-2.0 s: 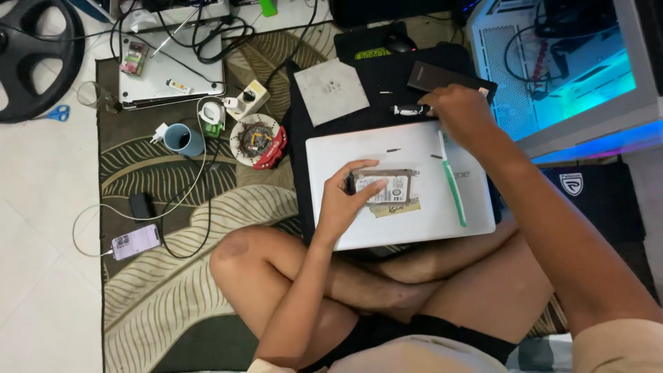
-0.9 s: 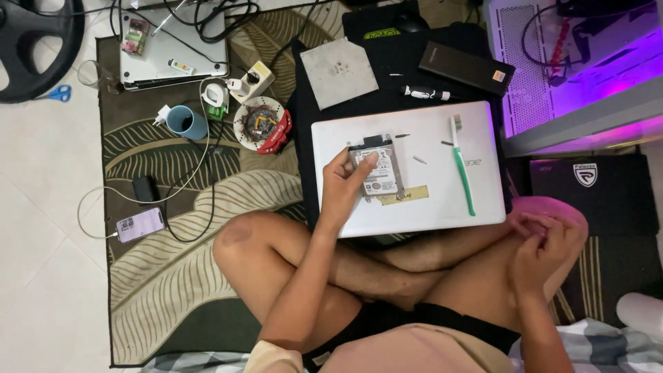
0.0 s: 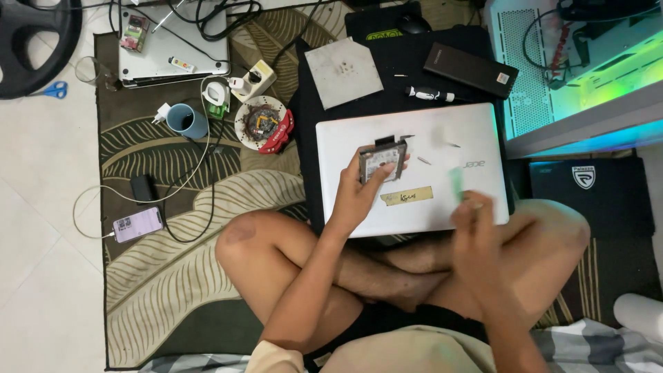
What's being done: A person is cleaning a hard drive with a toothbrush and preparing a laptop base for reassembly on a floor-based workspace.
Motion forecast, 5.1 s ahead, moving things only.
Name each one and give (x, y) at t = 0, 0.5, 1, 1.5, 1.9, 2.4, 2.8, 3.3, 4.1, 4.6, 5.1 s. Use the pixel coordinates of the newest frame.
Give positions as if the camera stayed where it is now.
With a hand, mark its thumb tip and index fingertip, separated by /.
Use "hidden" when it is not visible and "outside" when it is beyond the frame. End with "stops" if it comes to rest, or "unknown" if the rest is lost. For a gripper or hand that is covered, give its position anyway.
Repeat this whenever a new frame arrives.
hard drive in metal caddy: (382, 162) (388, 163) (377, 155) (382, 179) (389, 193) (395, 213) (394, 212) (379, 226) (386, 213) (370, 207) (373, 203)
green and white toothbrush: (455, 178) (434, 177) (450, 171) (402, 233) (437, 227) (419, 233) (435, 198) (415, 246) (424, 213) (417, 229) (407, 249)
left hand: (399, 164)/(397, 151) (391, 171)/(388, 164) (389, 154)/(388, 138) (377, 182)/(378, 160) (383, 195)/(386, 169) (342, 208)/(404, 186) (352, 202)/(404, 185) (366, 197)/(396, 207) (334, 208)/(367, 184) (321, 206)/(358, 178) (370, 202)/(369, 181)
right hand: (470, 205)/(463, 199) (447, 207)/(444, 181) (464, 204)/(461, 180) (426, 258)/(419, 237) (468, 253)/(454, 229) (451, 268)/(426, 232) (470, 245)/(467, 220) (466, 259)/(436, 242) (457, 247)/(443, 222) (449, 261)/(434, 237) (443, 278)/(425, 255)

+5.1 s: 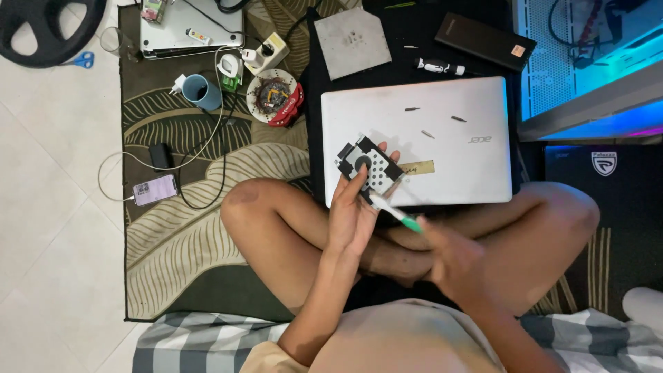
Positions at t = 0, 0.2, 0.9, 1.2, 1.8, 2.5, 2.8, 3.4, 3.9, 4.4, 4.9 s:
hard drive in metal caddy: (370, 170) (373, 170) (373, 179) (376, 183) (356, 155) (356, 155) (355, 151) (357, 146) (387, 171) (466, 148) (381, 42)
green and white toothbrush: (403, 218) (416, 209) (436, 194) (415, 207) (571, 104) (557, 61) (529, 80) (426, 161) stops
left hand: (367, 168)/(368, 148) (371, 168)/(375, 149) (376, 183)/(384, 160) (359, 189)/(390, 167) (355, 152)/(360, 128) (348, 146)/(362, 128) (350, 149)/(353, 128) (355, 148)/(350, 124) (378, 166)/(378, 139) (373, 122)/(372, 101) (359, 98)/(349, 85)
right hand: (438, 249)/(421, 226) (452, 235)/(434, 213) (461, 225)/(448, 201) (449, 234)/(437, 216) (535, 157)/(539, 161) (506, 157)/(532, 143) (488, 150)/(488, 144) (444, 176)/(446, 168) (407, 190)/(410, 171) (490, 163)/(487, 152) (400, 31)/(389, 23)

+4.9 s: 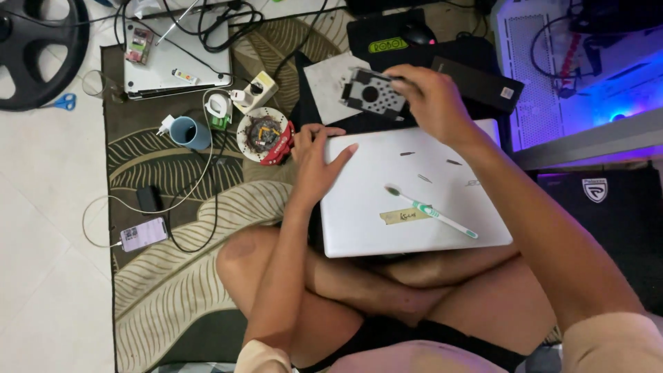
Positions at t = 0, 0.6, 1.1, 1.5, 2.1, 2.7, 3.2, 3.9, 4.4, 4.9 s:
hard drive in metal caddy: (374, 93) (351, 100) (354, 104) stops
black screwdriver kit sleeve: (479, 85) (479, 85) (479, 85) (473, 76) (432, 250) (404, 298) (402, 294) (405, 280) (406, 324) (415, 325)
black screwdriver bit tray: hidden hidden hidden hidden hidden hidden hidden hidden (429, 251) (442, 230)
left hand: (355, 148)/(344, 133) (355, 147)/(344, 131) (387, 158)/(387, 154) (380, 153)/(380, 148) (394, 270)/(408, 241) (380, 310)/(397, 279) (379, 346)/(378, 278) (391, 322)/(388, 273) (361, 290)/(399, 274) (428, 294)/(428, 254)
right hand: (393, 85)/(381, 76) (375, 86)/(373, 74) (473, 156)/(480, 145) (504, 81)/(517, 85) (473, 220)/(477, 213) (437, 260)/(424, 259) (438, 249)/(424, 239) (450, 239)/(434, 237) (442, 224)/(432, 239) (463, 181)/(451, 197)

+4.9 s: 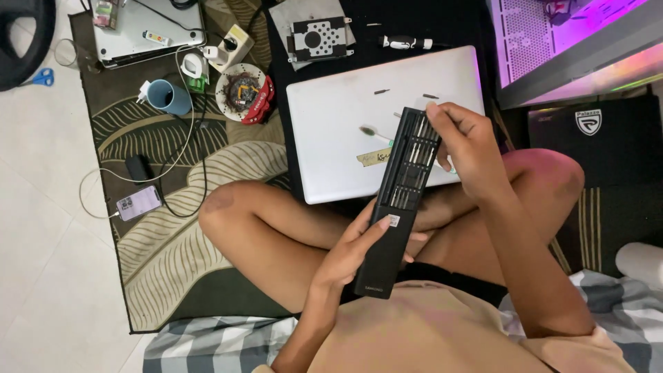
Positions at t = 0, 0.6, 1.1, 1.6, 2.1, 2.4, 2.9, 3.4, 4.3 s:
black screwdriver kit sleeve: (384, 252) (381, 246) (377, 246) (375, 245) (368, 248) (370, 253) (369, 255) (371, 255) (379, 255)
black screwdriver bit tray: (411, 159) (406, 157) (404, 157) (400, 154) (394, 153) (405, 157) stops
left hand: (397, 222)/(400, 186) (390, 218)/(393, 181) (390, 220)/(393, 182) (388, 215)/(391, 177) (379, 215)/(382, 181) (383, 221)/(393, 190) stops
right hand: (432, 106)/(421, 125) (418, 138)/(420, 118) (412, 136)/(415, 123) (409, 125)/(406, 125) (401, 165)/(401, 159) (393, 181)/(397, 175) (412, 190)/(407, 181) (420, 172)/(407, 172) (429, 142)/(424, 128)

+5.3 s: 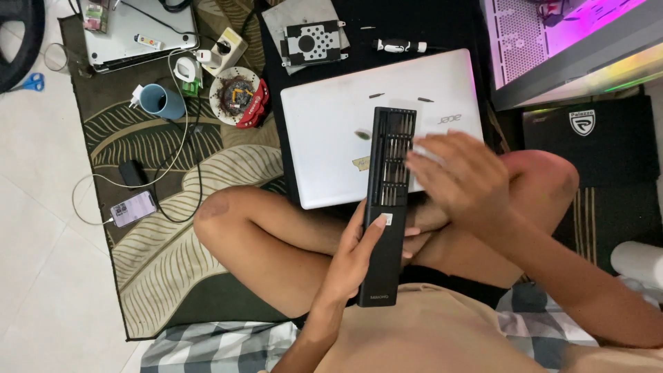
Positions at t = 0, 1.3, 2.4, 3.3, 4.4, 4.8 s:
black screwdriver kit sleeve: (382, 256) (378, 259) (372, 263) (332, 155) (328, 143) (328, 143)
black screwdriver bit tray: (392, 157) (392, 161) (408, 156) (423, 151) (381, 147) (379, 147)
left hand: (385, 217)/(389, 186) (380, 221)/(379, 186) (384, 225)/(390, 200) (322, 124)/(307, 106) (368, 130)/(399, 126) (365, 132)/(394, 120)
right hand: (410, 159)/(408, 159) (431, 146)/(436, 131) (441, 118)/(435, 105) (475, 113)/(467, 100) (405, 128)/(410, 111) (402, 121)/(404, 114)

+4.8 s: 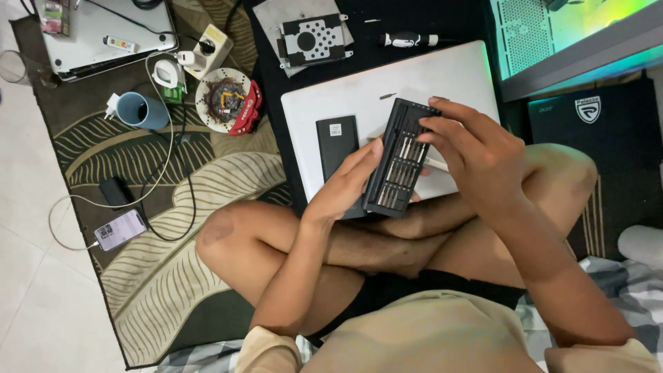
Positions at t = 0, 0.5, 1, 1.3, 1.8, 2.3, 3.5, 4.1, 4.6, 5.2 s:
black screwdriver bit tray: (401, 159) (399, 168) (381, 152) (380, 148) (385, 147) (385, 148) (386, 152) (374, 150) (304, 135) (311, 130)
left hand: (387, 145)/(414, 127) (386, 145)/(421, 150) (353, 129)/(398, 138) (360, 134)/(391, 123) (374, 123)/(390, 120) (370, 132)/(398, 132) (365, 132)/(393, 132) (350, 134)/(393, 141) (268, 127)/(329, 133) (275, 124)/(332, 129)
right hand: (423, 129)/(425, 120) (421, 142)/(432, 135) (499, 132)/(505, 131) (424, 183)/(420, 177) (394, 180)/(387, 186) (402, 169)/(392, 172) (394, 188)/(374, 193) (423, 173)/(416, 170) (455, 103)/(455, 94) (455, 98)/(462, 97)

